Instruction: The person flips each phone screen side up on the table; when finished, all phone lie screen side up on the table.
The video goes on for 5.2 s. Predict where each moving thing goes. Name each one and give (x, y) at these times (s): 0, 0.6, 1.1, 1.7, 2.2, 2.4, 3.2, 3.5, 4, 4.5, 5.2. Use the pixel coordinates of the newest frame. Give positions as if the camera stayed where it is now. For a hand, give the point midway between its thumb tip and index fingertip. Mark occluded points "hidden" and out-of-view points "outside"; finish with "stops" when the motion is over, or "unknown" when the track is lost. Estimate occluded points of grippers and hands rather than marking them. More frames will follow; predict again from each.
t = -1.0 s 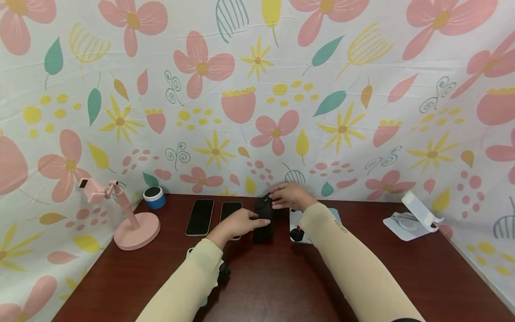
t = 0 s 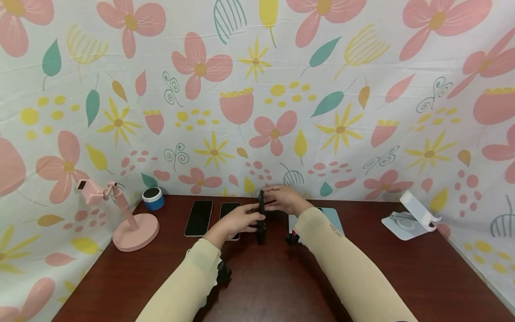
black phone: (262, 216) (262, 216) (263, 217) (266, 220) (264, 220) (264, 221) (265, 220) (266, 220) (272, 218) stops
left hand: (270, 210) (267, 208) (263, 208) (261, 212) (261, 216) (261, 216) (262, 217) (263, 215) (272, 209) (288, 211) (301, 226)
right hand: (271, 191) (272, 196) (275, 199) (275, 202) (276, 204) (276, 204) (276, 203) (275, 202) (289, 197) (305, 201) (310, 207)

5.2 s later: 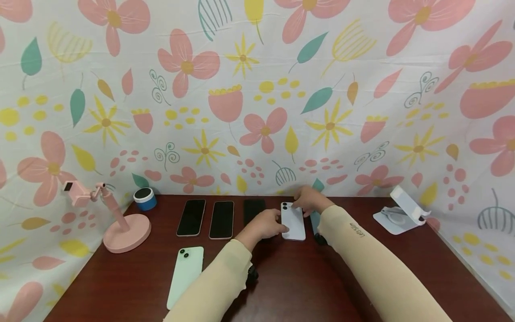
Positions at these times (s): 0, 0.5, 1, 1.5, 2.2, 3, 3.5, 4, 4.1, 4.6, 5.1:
left hand: (294, 223) (295, 226) (295, 229) (295, 230) (292, 232) (292, 234) (293, 232) stops

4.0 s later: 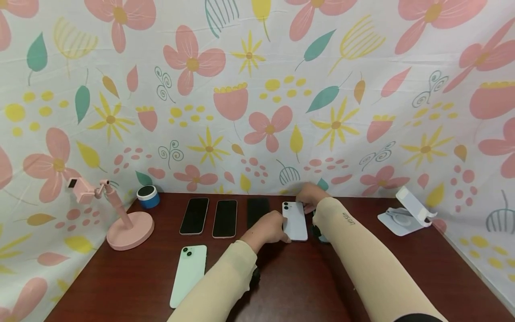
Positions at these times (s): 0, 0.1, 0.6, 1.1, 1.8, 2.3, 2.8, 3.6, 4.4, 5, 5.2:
left hand: (297, 232) (297, 232) (297, 231) (299, 229) (302, 217) (300, 215) (296, 209) (290, 212) (290, 217) stops
right hand: (307, 202) (307, 201) (308, 202) (305, 195) (301, 195) (297, 194) (294, 195) (300, 203) (301, 205) stops

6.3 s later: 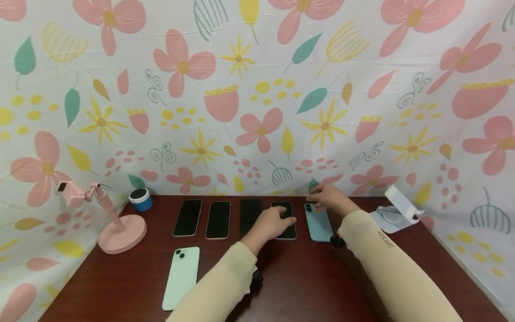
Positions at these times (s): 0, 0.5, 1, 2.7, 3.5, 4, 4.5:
left hand: (299, 213) (313, 218) (322, 225) (321, 232) stops
right hand: (317, 196) (329, 201) stops

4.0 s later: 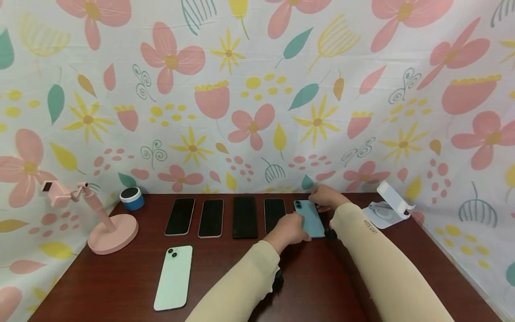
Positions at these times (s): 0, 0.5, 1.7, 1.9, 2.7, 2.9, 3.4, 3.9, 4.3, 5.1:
left hand: (316, 228) (316, 229) (317, 227) (318, 225) (319, 217) (317, 211) (314, 206) (309, 209) (309, 213) (311, 225)
right hand: (321, 199) (321, 199) (321, 196) (320, 195) (313, 191) (312, 190) (309, 193) (312, 194) (315, 200) (317, 201)

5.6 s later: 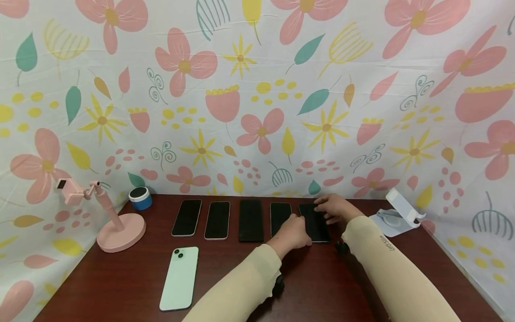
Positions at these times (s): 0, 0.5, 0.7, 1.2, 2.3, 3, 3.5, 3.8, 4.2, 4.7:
left hand: (317, 229) (308, 222) (289, 220) (238, 218) (188, 272) (182, 287) stops
right hand: (324, 205) (317, 198) (302, 196) (257, 205) (204, 249) (202, 252) (203, 251) stops

